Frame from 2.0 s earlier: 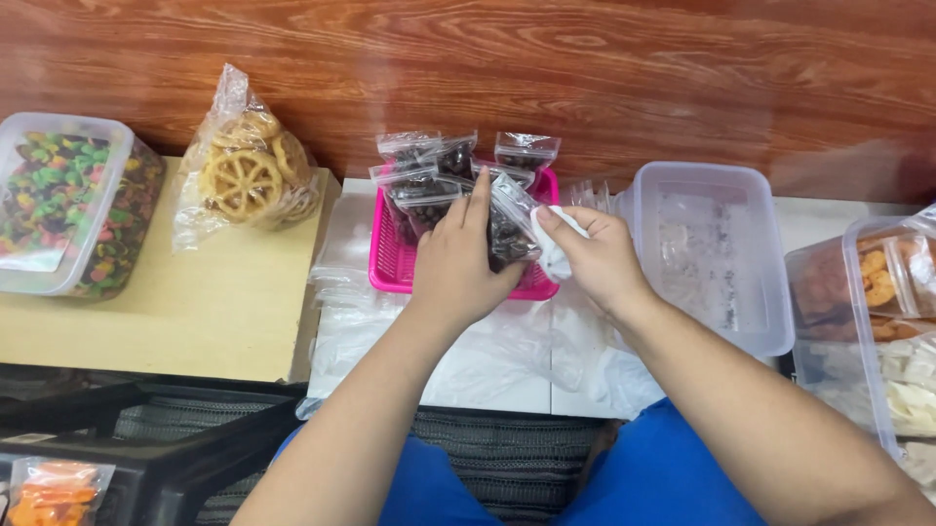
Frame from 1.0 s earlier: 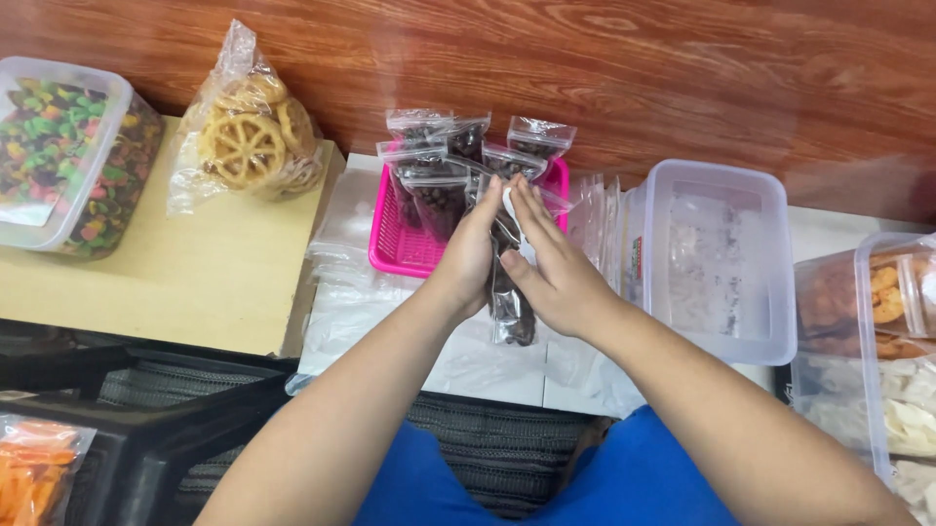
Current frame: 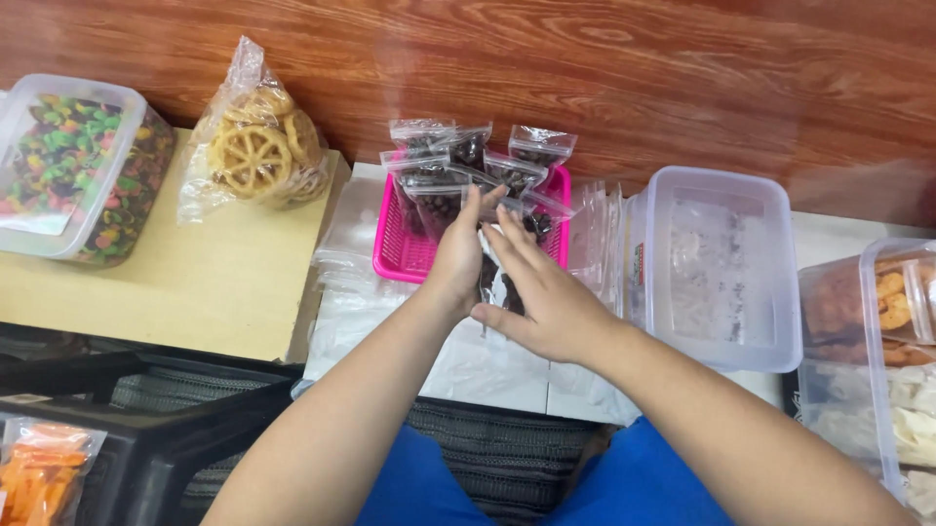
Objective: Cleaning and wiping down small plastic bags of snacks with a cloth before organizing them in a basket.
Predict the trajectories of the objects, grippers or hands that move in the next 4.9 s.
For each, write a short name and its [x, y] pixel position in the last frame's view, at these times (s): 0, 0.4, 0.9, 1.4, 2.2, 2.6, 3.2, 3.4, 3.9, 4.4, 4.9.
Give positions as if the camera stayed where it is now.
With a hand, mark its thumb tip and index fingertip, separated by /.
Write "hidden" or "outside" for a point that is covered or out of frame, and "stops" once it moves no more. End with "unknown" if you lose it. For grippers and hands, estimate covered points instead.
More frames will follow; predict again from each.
white wiping cloth: [493, 263] [472, 273] [480, 273] [483, 273] [497, 266] [512, 232] [473, 276] [500, 227] [563, 220] [545, 239] [552, 224]
small zip bag of dark snacks: [500, 278] [477, 255] [485, 261] [494, 272] [495, 266] [513, 294] [484, 258] [499, 290] [502, 292] [484, 275] [485, 264]
left hand: [474, 184]/[509, 183] [438, 178]/[470, 175] [450, 180]/[488, 178] [457, 182]/[493, 183] [481, 167]/[525, 155] [491, 196]/[514, 193] [443, 166]/[487, 168] [467, 191]/[499, 197] [517, 206]/[535, 228] [530, 227]/[505, 237] [493, 220]/[493, 231]
right hand: [469, 316]/[483, 230] [456, 347]/[468, 255] [461, 360]/[475, 253] [460, 352]/[475, 255] [469, 316]/[494, 220] [499, 268]/[508, 205] [469, 336]/[463, 263] [506, 265]/[491, 212] [579, 194]/[567, 174] [533, 235]/[527, 235] [533, 227]/[537, 212]

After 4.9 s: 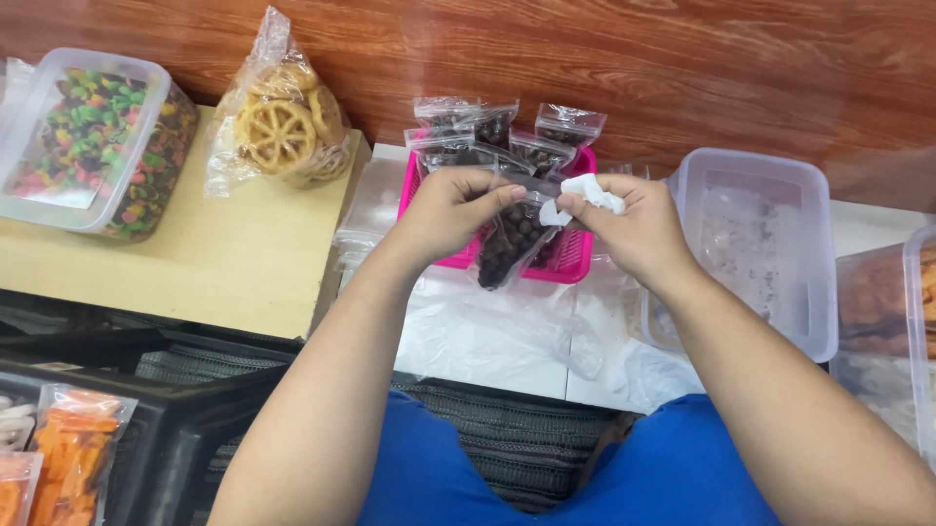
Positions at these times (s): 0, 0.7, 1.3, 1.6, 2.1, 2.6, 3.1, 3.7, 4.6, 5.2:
white wiping cloth: [581, 199] [547, 281] [544, 336] [558, 330] [576, 241] [571, 222] [578, 206] [516, 204] [510, 221] [526, 182]
small zip bag of dark snacks: [512, 237] [511, 286] [498, 307] [506, 310] stops
small zip bag of dark snacks: [516, 196] [516, 196] [516, 196] [511, 217] [529, 220] [532, 235] [515, 234] [492, 249] [534, 246] [555, 260]
left hand: [521, 192]/[520, 204] [539, 264]/[540, 259] [495, 237]/[485, 218] [508, 222]/[479, 197] [519, 222]/[492, 192] [533, 208]/[538, 202] [546, 185]/[542, 187] [489, 155]/[522, 161] [485, 152]/[521, 154] [507, 149]/[537, 159]
right hand: [561, 201]/[565, 187] [531, 294]/[546, 293] [531, 321]/[547, 332] [554, 328]/[574, 332] [557, 246]/[567, 218] [549, 221]/[546, 209] [546, 198]/[546, 197] [512, 254]/[495, 211] [536, 236]/[505, 205] [530, 220]/[529, 167]

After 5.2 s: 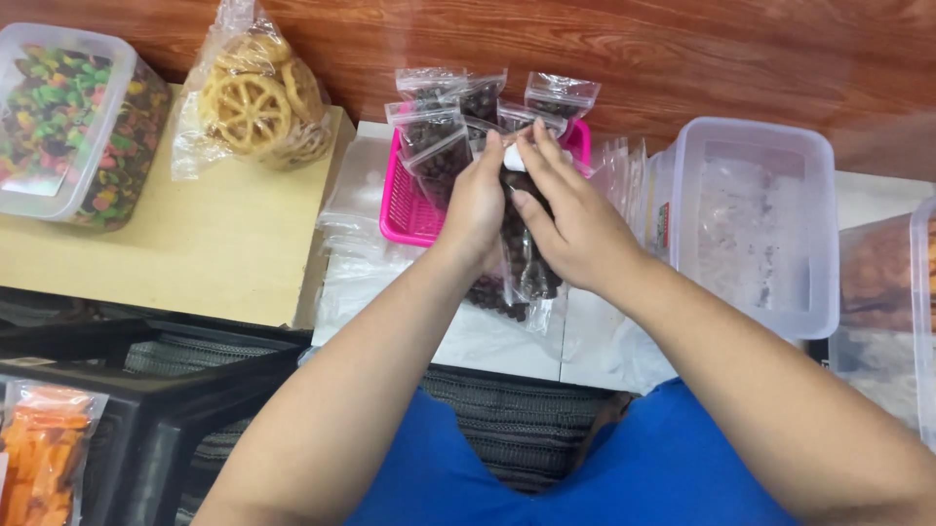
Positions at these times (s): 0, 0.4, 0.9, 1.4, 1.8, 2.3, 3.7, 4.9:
white wiping cloth: [515, 156] [490, 206] [515, 175] [543, 169] [572, 185] [584, 170] [560, 194] [556, 194]
small zip bag of dark snacks: [526, 234] [499, 214] [509, 222] [502, 244] [492, 235] [498, 224] [511, 214] [514, 194]
left hand: [496, 122]/[528, 133] [460, 134]/[497, 142] [483, 122]/[524, 140] [538, 133]/[555, 180] [552, 166]/[522, 173] [536, 162]/[537, 167] [531, 144]/[543, 148] [536, 206]/[539, 180]
right hand: [519, 197]/[518, 140] [477, 274]/[486, 194] [490, 255]/[516, 164] [541, 187]/[531, 162] [545, 198]/[541, 181] [561, 179]/[561, 172] [544, 191]/[540, 179] [540, 209]/[533, 191]

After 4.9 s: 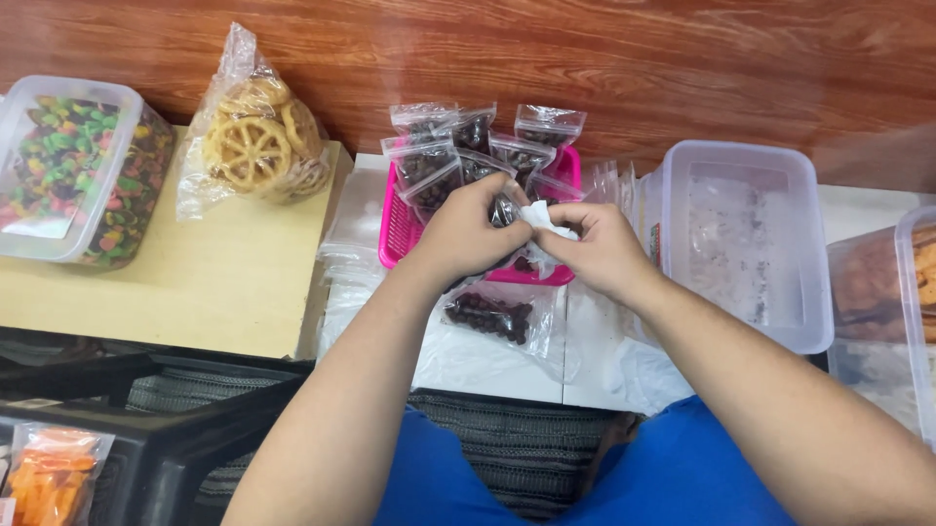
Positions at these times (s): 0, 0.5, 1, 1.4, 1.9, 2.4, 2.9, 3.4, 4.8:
left hand: [526, 234]/[528, 209] [536, 258]/[533, 167] [521, 239]/[519, 162] [526, 241]/[530, 179] [534, 248]/[533, 188] [531, 244]/[525, 175] [529, 236]/[520, 170] [531, 224]/[518, 168] [527, 218]/[510, 159]
right hand: [531, 236]/[523, 219] [526, 224]/[516, 207] [537, 210]/[529, 212] [538, 213]/[527, 215] [537, 234]/[539, 195] [545, 231]/[540, 218] [548, 229]/[539, 212] [545, 222]/[539, 202] [541, 226]/[527, 197]

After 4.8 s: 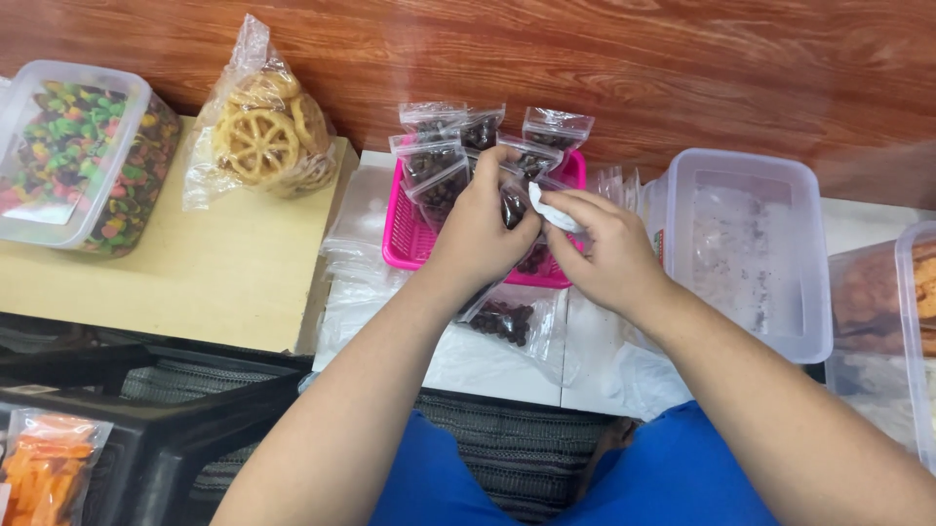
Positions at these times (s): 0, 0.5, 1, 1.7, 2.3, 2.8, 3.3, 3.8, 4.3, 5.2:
white wiping cloth: [553, 210] [560, 216] [559, 197] [586, 193] [562, 176] [573, 200] [625, 168] [572, 172] [509, 202] [499, 212]
small zip bag of dark snacks: [507, 234] [507, 246] [504, 249] [504, 253] [510, 239] [530, 231] [512, 247] [513, 234] [507, 239] [500, 241]
left hand: [535, 219]/[520, 160] [531, 209]/[535, 179] [528, 180]/[541, 175] [529, 182]/[539, 178] [530, 180]/[521, 135] [548, 262]/[540, 154] [568, 222]/[549, 186] [515, 154]/[514, 166] [496, 141]/[507, 145] [482, 134]/[493, 163]
right hand: [548, 228]/[535, 199] [568, 224]/[545, 210] [538, 213]/[536, 196] [582, 197]/[578, 200] [542, 197]/[536, 177] [543, 212]/[549, 188] [592, 177]/[603, 156] [570, 170]/[564, 149] [523, 209]/[502, 166] [501, 224]/[485, 208]

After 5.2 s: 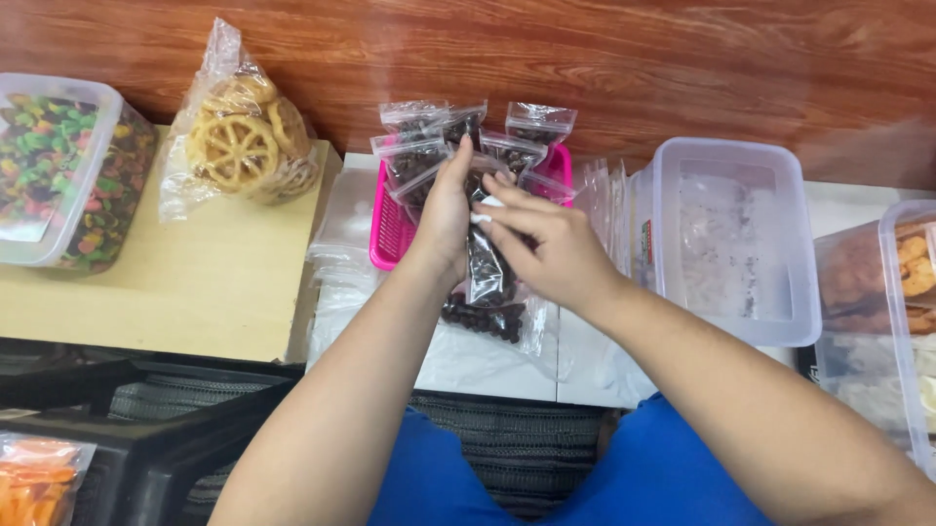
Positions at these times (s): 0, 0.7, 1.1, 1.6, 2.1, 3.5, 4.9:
white wiping cloth: [487, 212] [497, 247] [501, 278] [565, 190] [547, 195] [551, 200] [568, 191]
small zip bag of dark snacks: [490, 241] [508, 247] [491, 229] [537, 261] [523, 251] [530, 262] [529, 263]
left hand: [466, 134]/[480, 162] [478, 142]/[516, 183] [463, 139]/[511, 176] [526, 158]/[540, 168] [516, 156]/[534, 165] [513, 153]/[545, 150] [501, 142]/[555, 132]
right hand: [490, 224]/[473, 209] [490, 316]/[488, 235] [491, 380]/[496, 266] [546, 255]/[564, 171] [530, 250]/[545, 170] [533, 259]/[547, 170] [547, 249]/[569, 167]

